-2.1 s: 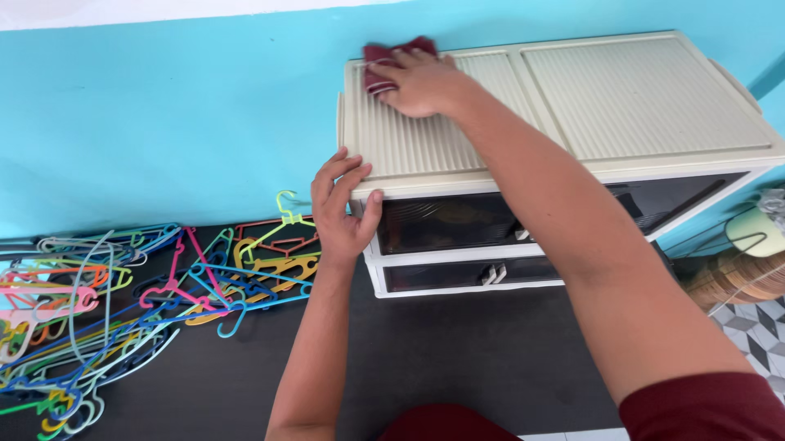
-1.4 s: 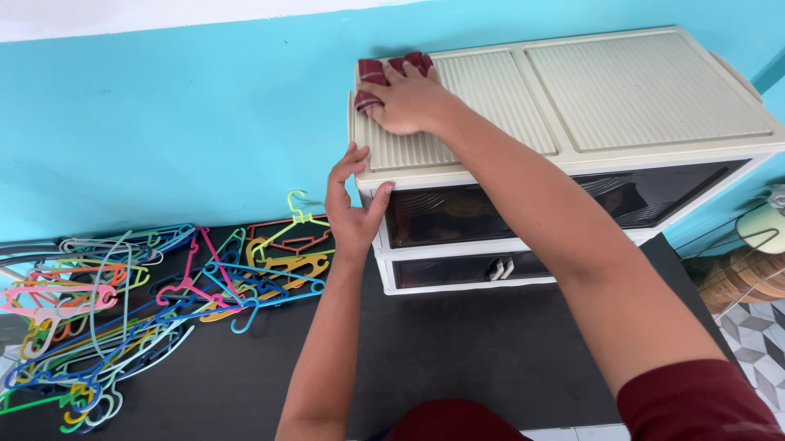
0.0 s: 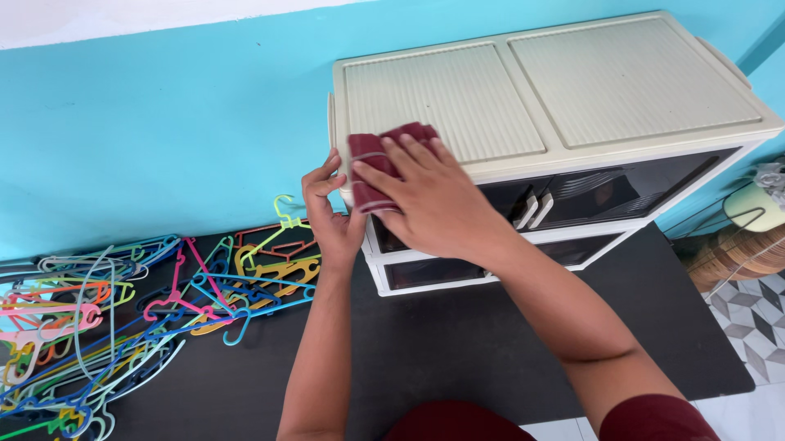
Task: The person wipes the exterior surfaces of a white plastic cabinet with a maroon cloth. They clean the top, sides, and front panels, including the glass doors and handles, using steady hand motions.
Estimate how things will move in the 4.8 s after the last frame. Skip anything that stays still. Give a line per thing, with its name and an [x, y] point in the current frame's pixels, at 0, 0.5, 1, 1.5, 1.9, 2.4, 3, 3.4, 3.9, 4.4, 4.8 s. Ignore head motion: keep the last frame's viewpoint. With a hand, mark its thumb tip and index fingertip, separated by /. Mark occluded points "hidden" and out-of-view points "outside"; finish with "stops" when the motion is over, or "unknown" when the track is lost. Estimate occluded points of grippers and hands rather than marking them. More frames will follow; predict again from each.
maroon cloth: [385, 160] [510, 132] [346, 98] [417, 65] [555, 44] [378, 129] [628, 122] [497, 141] [600, 94] [595, 108] [693, 93]
left hand: [370, 188]/[342, 179] [373, 190]/[344, 180] [374, 196]/[342, 183] [365, 194]/[338, 184] [365, 190]/[334, 179] [366, 187]/[333, 177] [367, 184]/[336, 175] [363, 183]/[332, 175] [336, 191]/[318, 187] [577, 184]/[599, 155] [614, 137]/[587, 106]
right hand: [381, 214]/[364, 163] [487, 167]/[486, 128] [331, 128]/[317, 96] [414, 81]/[398, 59] [544, 52]/[543, 31] [359, 168]/[353, 135] [605, 148]/[604, 118] [471, 176]/[474, 142] [591, 116]/[578, 93] [583, 149]/[571, 120] [696, 117]/[671, 87]

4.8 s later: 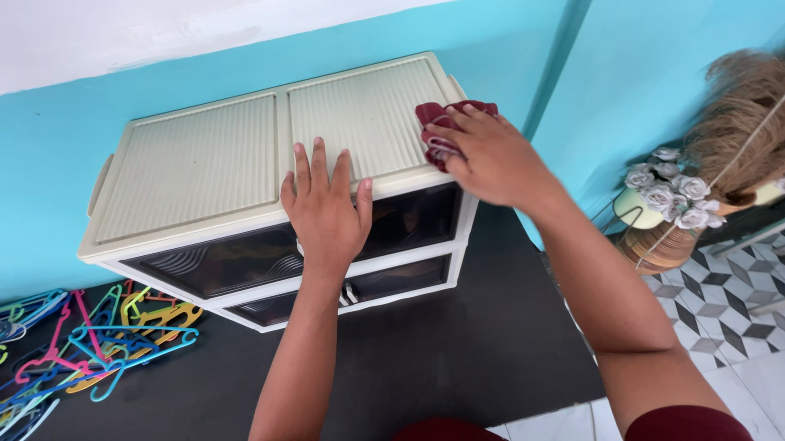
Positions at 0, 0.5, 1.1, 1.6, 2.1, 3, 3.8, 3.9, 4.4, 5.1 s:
maroon cloth: [449, 129] [421, 65] [466, 148] [450, 136] [508, 184] [497, 205] [475, 163] [467, 145] [429, 105] [470, 189]
left hand: [365, 180]/[342, 153] [365, 180]/[342, 151] [359, 173]/[337, 148] [357, 177]/[336, 153] [379, 172]/[353, 143] [376, 177]/[348, 139] [474, 115]/[456, 90] [480, 122]/[463, 95] [478, 120]/[462, 93] [471, 123]/[462, 99]
right hand: [452, 151]/[435, 124] [422, 77]/[413, 60] [472, 185]/[454, 140] [458, 156]/[443, 127] [516, 185]/[507, 171] [509, 216]/[506, 186] [485, 183]/[470, 155] [475, 156]/[460, 132] [437, 115]/[421, 104] [478, 203]/[461, 180]

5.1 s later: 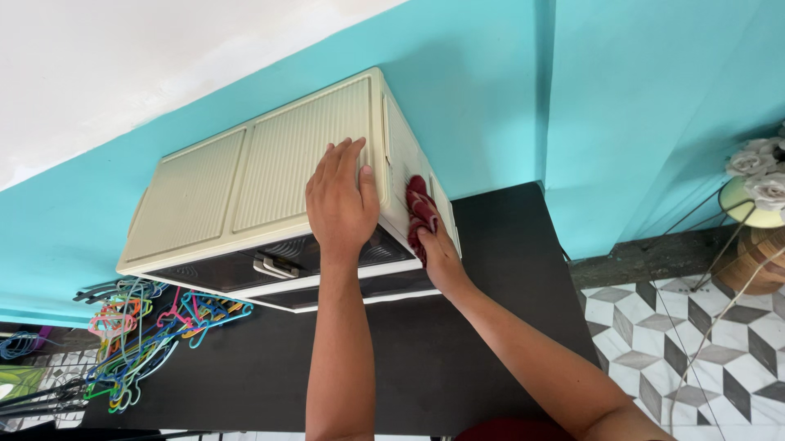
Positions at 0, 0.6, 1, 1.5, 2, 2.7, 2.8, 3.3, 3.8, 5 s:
maroon cloth: [421, 212] [408, 201] [435, 243] [423, 164] [386, 91] [398, 104] [396, 96] [430, 189] [421, 237] [456, 274]
left hand: [362, 168]/[358, 142] [365, 169]/[360, 143] [367, 170]/[362, 145] [368, 165]/[364, 140] [367, 167]/[363, 143] [368, 166]/[363, 140] [366, 167]/[361, 141] [365, 165]/[362, 140] [366, 165]/[364, 140] [406, 190]/[380, 145]
right hand: [422, 229]/[418, 201] [407, 235]/[408, 195] [436, 256]/[440, 235] [425, 164]/[422, 157] [398, 96]/[383, 79] [402, 104]/[403, 79] [401, 93]/[398, 66] [433, 199]/[423, 175] [420, 257]/[423, 224] [455, 264]/[456, 253]

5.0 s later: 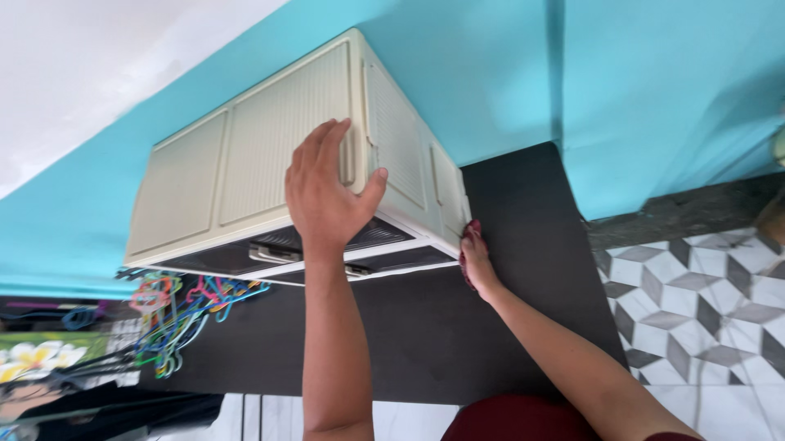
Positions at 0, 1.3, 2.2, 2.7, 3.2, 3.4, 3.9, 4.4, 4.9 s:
maroon cloth: [469, 247] [465, 215] [469, 212] [466, 183] [450, 163] [464, 181] [446, 150] [456, 163] [465, 194]
left hand: [380, 172]/[345, 122] [391, 178]/[364, 130] [389, 175]/[361, 132] [396, 172]/[371, 130] [396, 172]/[371, 127] [393, 175]/[369, 128] [395, 172]/[371, 127] [394, 172]/[368, 131] [388, 164]/[361, 128]
right hand: [467, 237]/[469, 224] [466, 229]/[460, 208] [463, 211]/[461, 202] [464, 194]/[460, 179] [451, 178]/[446, 162] [464, 184]/[460, 173] [449, 161]/[439, 146] [453, 170]/[451, 155] [464, 192]/[461, 183]

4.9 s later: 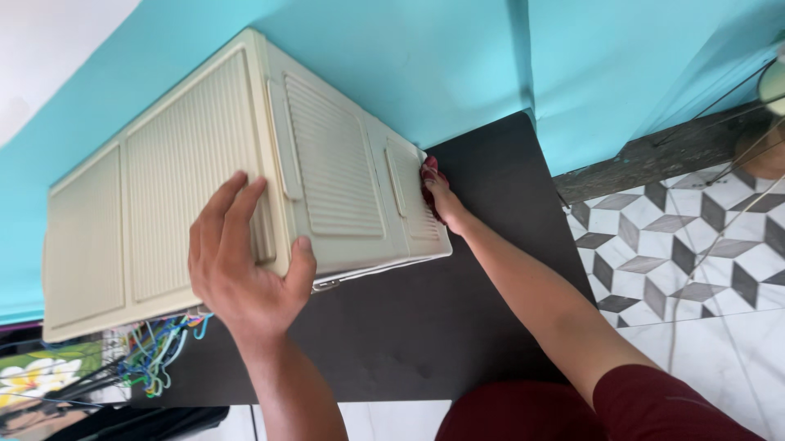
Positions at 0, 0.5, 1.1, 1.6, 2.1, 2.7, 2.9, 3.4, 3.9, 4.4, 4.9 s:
maroon cloth: [432, 181] [436, 242] [320, 286] [279, 361] [166, 285] [188, 252] [171, 265] [207, 283] [221, 289] [167, 295] [202, 298]
left hand: [306, 231]/[259, 188] [289, 216]/[234, 175] [135, 362]/[112, 347] [135, 345]/[81, 330] [162, 324]/[75, 306] [166, 322]/[79, 307] [170, 323]/[80, 307] [172, 323]/[83, 307] [171, 318]/[84, 302] [144, 312]/[76, 305] [141, 314]/[74, 307]
right hand: [430, 182]/[425, 169] [436, 232]/[429, 224] [330, 307]/[322, 254] [273, 397]/[300, 337] [187, 296]/[150, 266] [216, 277]/[184, 243] [188, 287]/[157, 256] [226, 294]/[175, 273] [245, 289]/[172, 295] [212, 305]/[140, 305] [228, 303]/[174, 302]

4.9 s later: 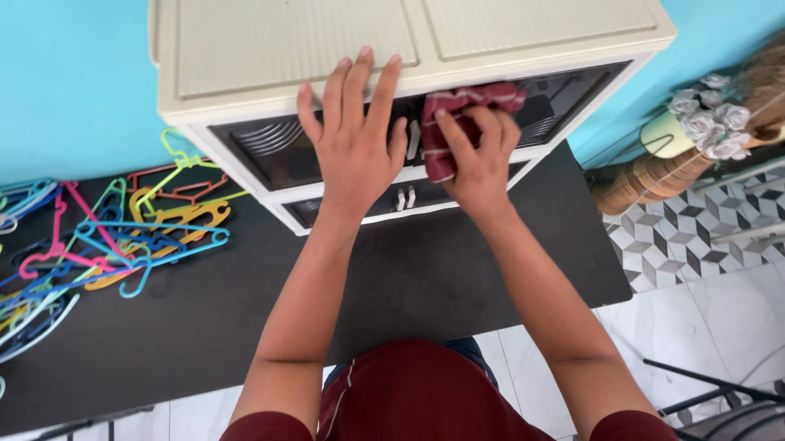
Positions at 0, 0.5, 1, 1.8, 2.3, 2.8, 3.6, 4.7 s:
maroon cloth: [466, 120] [460, 112] [481, 109] [589, 88] [529, 165] [506, 177] [425, 188] [483, 134]
left hand: [400, 118]/[393, 62] [401, 119]/[394, 64] [401, 123]/[392, 65] [404, 126]/[397, 70] [404, 126]/[393, 70] [402, 128]/[393, 68] [404, 127]/[397, 68] [429, 135]/[398, 71]
right hand: [439, 151]/[441, 115] [427, 140]/[424, 108] [447, 132]/[461, 95] [544, 107]/[584, 67] [514, 176]/[555, 150] [498, 182]/[515, 164] [421, 200]/[429, 176] [477, 150]/[490, 117]

